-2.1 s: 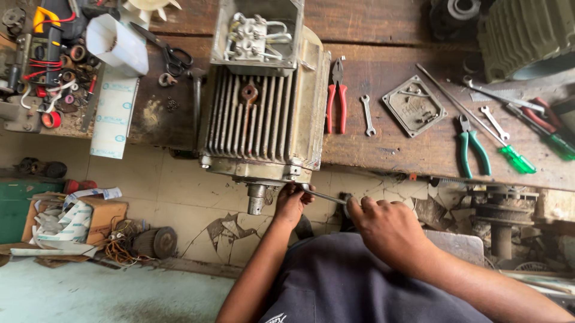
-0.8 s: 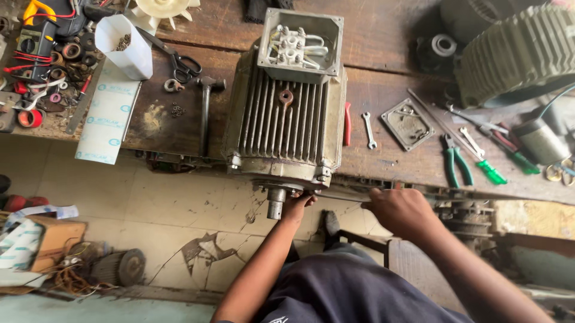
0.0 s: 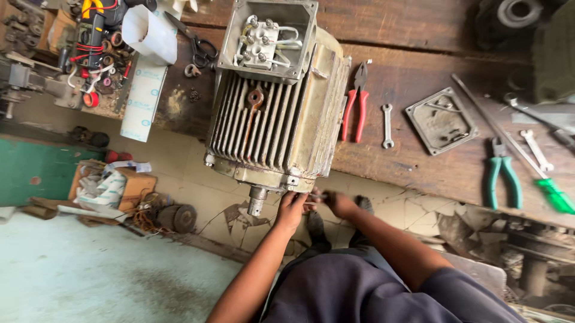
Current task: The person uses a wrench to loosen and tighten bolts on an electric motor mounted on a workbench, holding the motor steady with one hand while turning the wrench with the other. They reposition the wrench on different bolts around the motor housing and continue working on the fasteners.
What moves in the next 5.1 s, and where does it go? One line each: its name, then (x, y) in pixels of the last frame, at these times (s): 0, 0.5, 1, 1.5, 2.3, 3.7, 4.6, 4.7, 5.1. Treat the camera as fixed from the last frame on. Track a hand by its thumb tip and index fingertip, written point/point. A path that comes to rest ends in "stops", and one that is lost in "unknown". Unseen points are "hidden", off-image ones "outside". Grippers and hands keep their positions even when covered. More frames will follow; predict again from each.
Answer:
L-shaped metal socket wrench: (315, 200) (342, 209) (350, 197) (360, 194) (333, 197) (355, 200) (360, 200) (353, 201) (315, 195)
left hand: (307, 186)/(316, 184) (304, 187)/(310, 182) (327, 177)/(337, 176) (338, 175)/(345, 176) (318, 189)/(319, 187) (328, 179)/(334, 175) (325, 176)/(331, 175) (322, 179)/(328, 179) (309, 191)/(315, 187)
right hand: (314, 194)/(312, 191) (371, 230)/(366, 212) (358, 224)/(356, 198) (368, 213)/(376, 209) (325, 194)/(330, 187) (369, 220)/(376, 216) (375, 212)/(393, 211) (365, 208)/(378, 204) (303, 193)/(304, 193)

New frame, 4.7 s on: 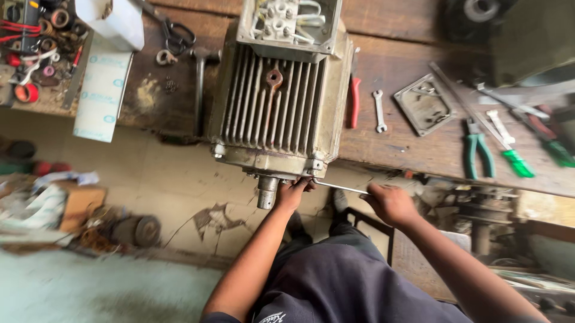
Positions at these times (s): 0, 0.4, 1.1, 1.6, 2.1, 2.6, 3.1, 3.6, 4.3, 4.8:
L-shaped metal socket wrench: (343, 188) (302, 187) (346, 188) (344, 180) (339, 190) (312, 184) (355, 187) (352, 181) (357, 187) (323, 183)
left hand: (310, 170)/(315, 170) (298, 184)/(302, 179) (309, 172)/(311, 168) (319, 164)/(326, 161) (310, 177)/(312, 175) (303, 181)/(309, 179) (313, 171)/(320, 167) (325, 166)/(330, 163) (319, 170)/(322, 168) (300, 173)/(310, 172)
right hand: (356, 193)/(367, 189) (291, 187)/(291, 187) (378, 206)/(382, 198) (363, 199)/(367, 195) (349, 192)/(358, 187) (304, 184)/(304, 178) (385, 200)/(382, 194) (365, 195)/(369, 194) (382, 193)/(392, 194) (332, 185)/(334, 176)

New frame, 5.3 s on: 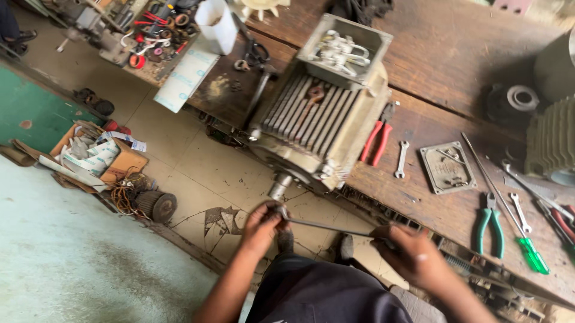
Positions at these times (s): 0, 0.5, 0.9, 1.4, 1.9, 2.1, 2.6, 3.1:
L-shaped metal socket wrench: (331, 228) (245, 124) (243, 122) (272, 141) (231, 154) (299, 201) (362, 233) (362, 214)
left hand: (281, 213)/(284, 207) (278, 143)/(276, 139) (283, 143)/(275, 137) (272, 147)/(266, 136) (262, 160)/(257, 151) (267, 183)/(275, 182) (320, 198)/(334, 196) (327, 190)/(346, 204)
right hand: (376, 245)/(377, 234) (189, 89)/(185, 76) (183, 103)/(186, 87) (221, 139)/(232, 122) (199, 149)/(210, 130) (288, 219)/(302, 206) (367, 263)/(379, 242) (362, 249)/(375, 224)

